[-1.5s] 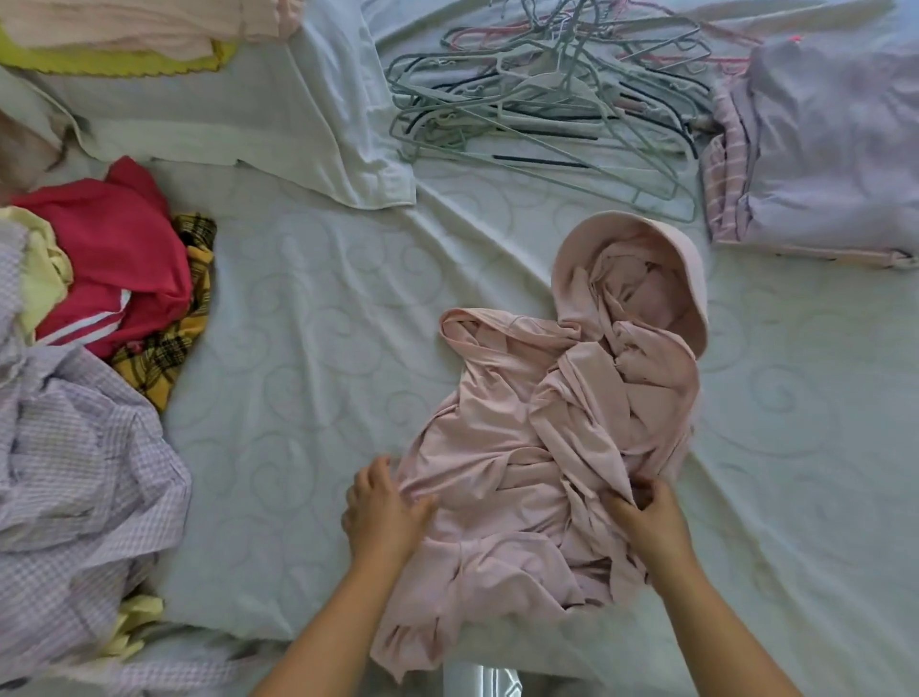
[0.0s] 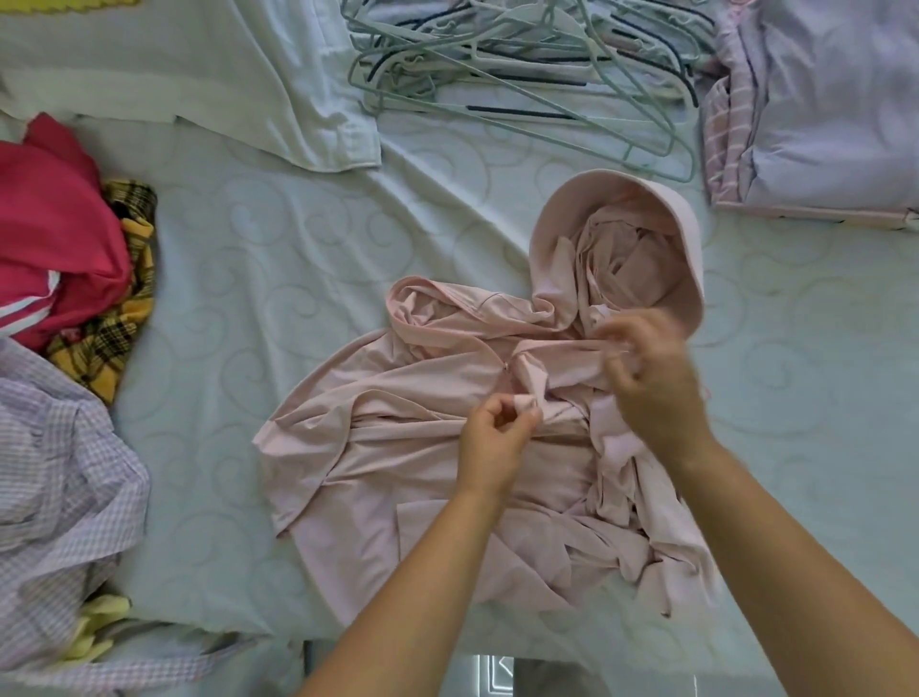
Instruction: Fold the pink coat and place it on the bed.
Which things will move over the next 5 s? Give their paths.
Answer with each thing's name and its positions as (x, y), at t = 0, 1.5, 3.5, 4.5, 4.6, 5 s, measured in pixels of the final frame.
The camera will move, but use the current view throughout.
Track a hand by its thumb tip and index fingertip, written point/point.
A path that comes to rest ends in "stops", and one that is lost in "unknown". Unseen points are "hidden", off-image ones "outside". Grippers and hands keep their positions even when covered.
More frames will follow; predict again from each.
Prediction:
pink hooded coat: (510, 424) (500, 427) (512, 470) (495, 500) (477, 524) (504, 547)
left hand: (534, 409)/(530, 407) (467, 463)/(458, 456) (509, 644)/(496, 626) (311, 437)/(285, 430) (238, 455)/(216, 451) (470, 508)/(449, 495)
right hand: (605, 342)/(596, 327) (475, 486)/(466, 452) (600, 369)/(608, 377) (565, 458)/(569, 472) (590, 477)/(612, 501) (591, 483)/(607, 516)

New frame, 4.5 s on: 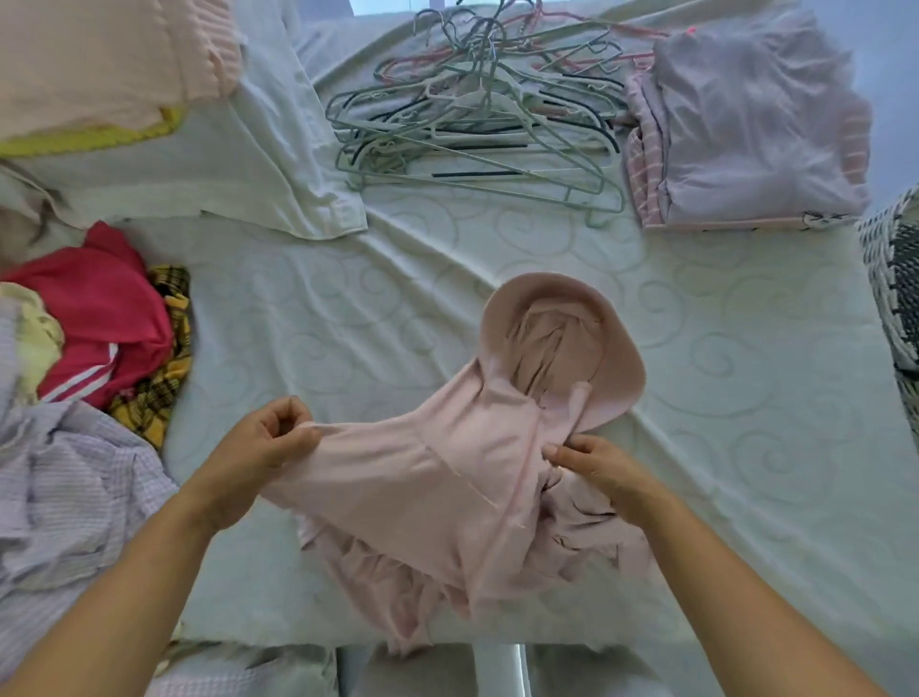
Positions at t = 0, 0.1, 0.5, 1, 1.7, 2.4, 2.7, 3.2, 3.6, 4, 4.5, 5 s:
pink hooded coat: (474, 481) (462, 501) (497, 530) (486, 485) hidden hidden hidden hidden hidden hidden hidden hidden
left hand: (322, 438)/(303, 437) (269, 462)/(252, 460) (465, 503)/(447, 495) (321, 379)/(346, 382) unknown
right hand: (534, 446)/(541, 459) (553, 457)/(575, 476) (559, 466)/(574, 491) (698, 404)/(689, 434) unknown

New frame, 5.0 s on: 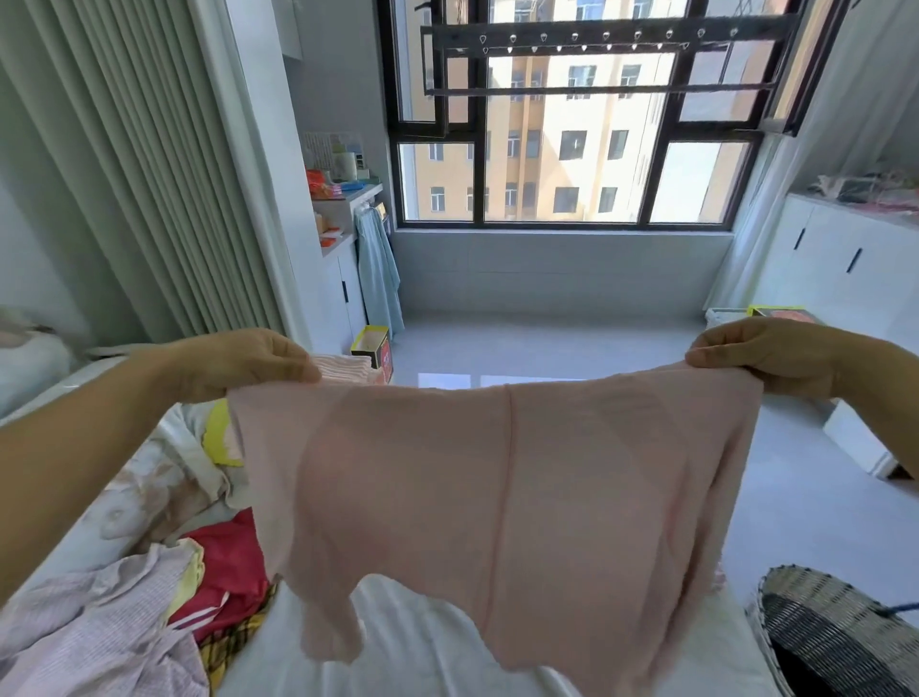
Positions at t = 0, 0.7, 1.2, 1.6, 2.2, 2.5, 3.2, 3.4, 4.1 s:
pink hooded coat: (495, 510) (503, 386) (496, 549) (482, 644) (483, 637) (478, 632) (470, 653) (483, 665) (437, 645)
left hand: (324, 384)/(312, 401) (351, 258)/(339, 279) (374, 555)/(359, 566) (393, 689)/outside (452, 595)/(468, 623) (370, 661)/outside (394, 596)/(387, 581) (401, 572)/(395, 558) (335, 694)/outside
right hand: (709, 366)/(686, 376) (652, 265)/(659, 285) (604, 597)/(619, 602) (577, 672)/(580, 687) (512, 623)/(510, 642) outside (530, 602)/(539, 590) (545, 576)/(557, 561) (366, 541)/(376, 520)

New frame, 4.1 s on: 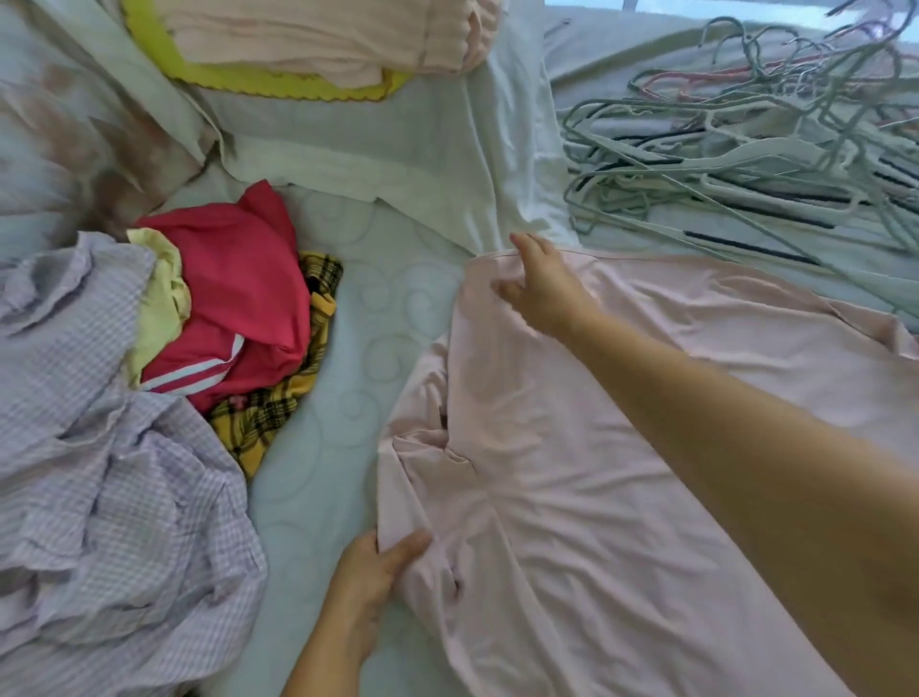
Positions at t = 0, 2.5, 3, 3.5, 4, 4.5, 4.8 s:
pink hooded coat: (632, 489) hidden (836, 590) (812, 576) (830, 562) (820, 543) (816, 539)

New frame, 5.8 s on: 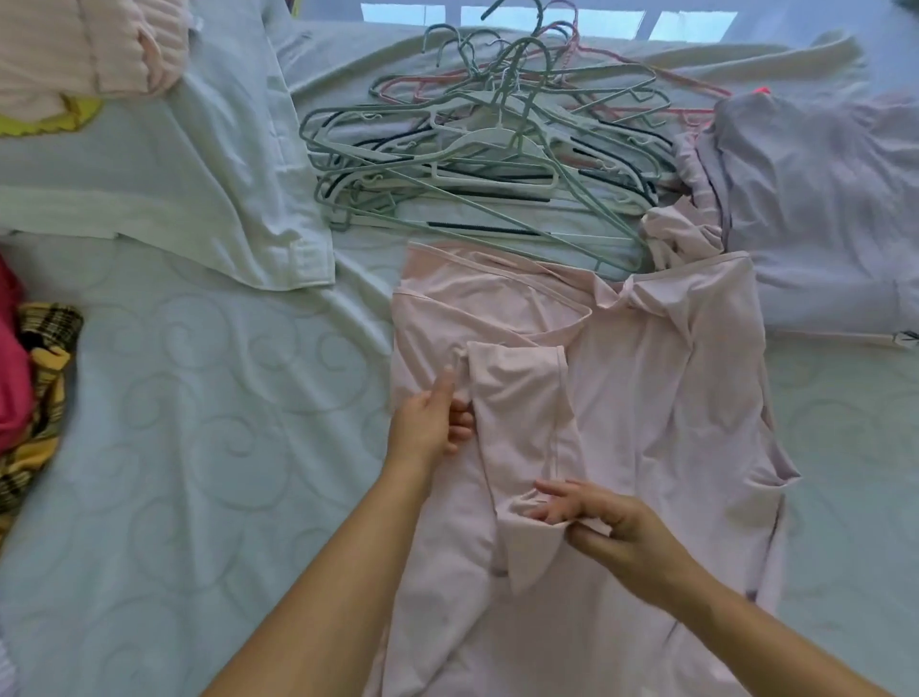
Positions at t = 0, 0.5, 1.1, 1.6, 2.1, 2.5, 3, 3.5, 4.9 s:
pink hooded coat: (574, 467) (576, 481) (575, 492) (565, 491) (568, 481) (563, 486) (584, 478) (615, 491) (519, 471)
left hand: (452, 365)/(463, 401) (478, 340)/(482, 357) (448, 333)/(515, 382) (447, 317)/(474, 333) (439, 315)/(435, 303) (450, 304)/(430, 273) (597, 324)/(593, 299) (751, 288)/(741, 283) (471, 417)/(458, 398)
right hand: (554, 538)/(534, 533) (566, 555)/(572, 525) outside/(556, 563) (565, 518)/(577, 544) (563, 305)/(573, 303) (560, 326)/(557, 321) (752, 470)/(771, 464) (753, 539)/(739, 525) (683, 377)/(693, 386)

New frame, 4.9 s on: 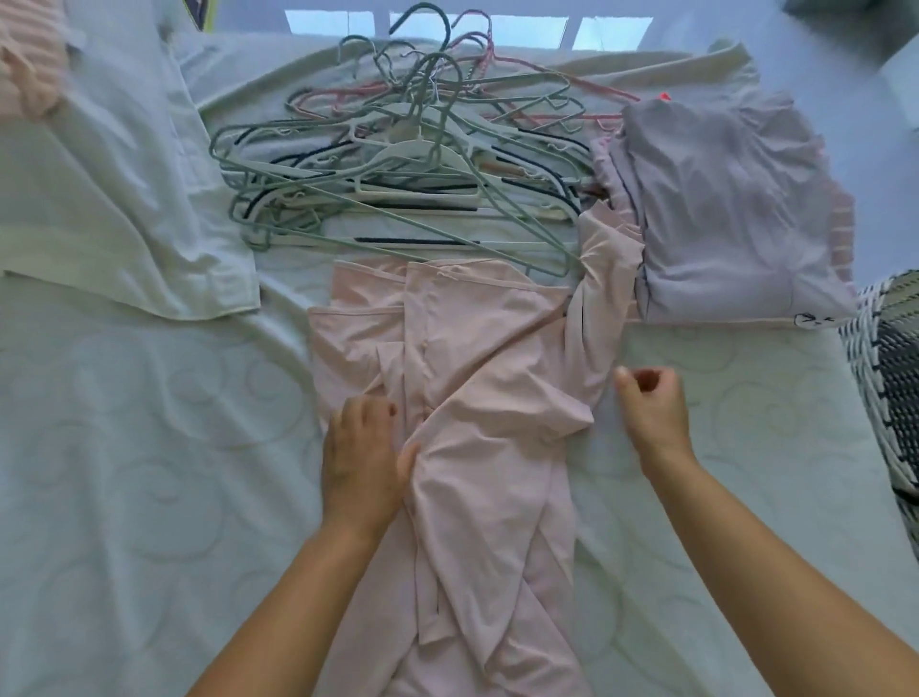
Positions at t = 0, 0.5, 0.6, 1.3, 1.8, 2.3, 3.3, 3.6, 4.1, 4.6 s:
pink hooded coat: (467, 481) (466, 479) (466, 482) (449, 506) (455, 513) (453, 500) (452, 571) stops
left hand: (412, 433)/(397, 415) (498, 487)/(480, 427) (498, 493)/(483, 429) (351, 551)/(396, 551) (385, 546)/(375, 552) (450, 315)/(447, 308) outside outside outside outside
right hand: (614, 372)/(624, 380) (646, 165)/(656, 168) (705, 84)/(710, 75) (466, 654)/(441, 621) (520, 362)/(546, 355) (538, 338)/(544, 344) (607, 679)/(612, 639) outside outside outside

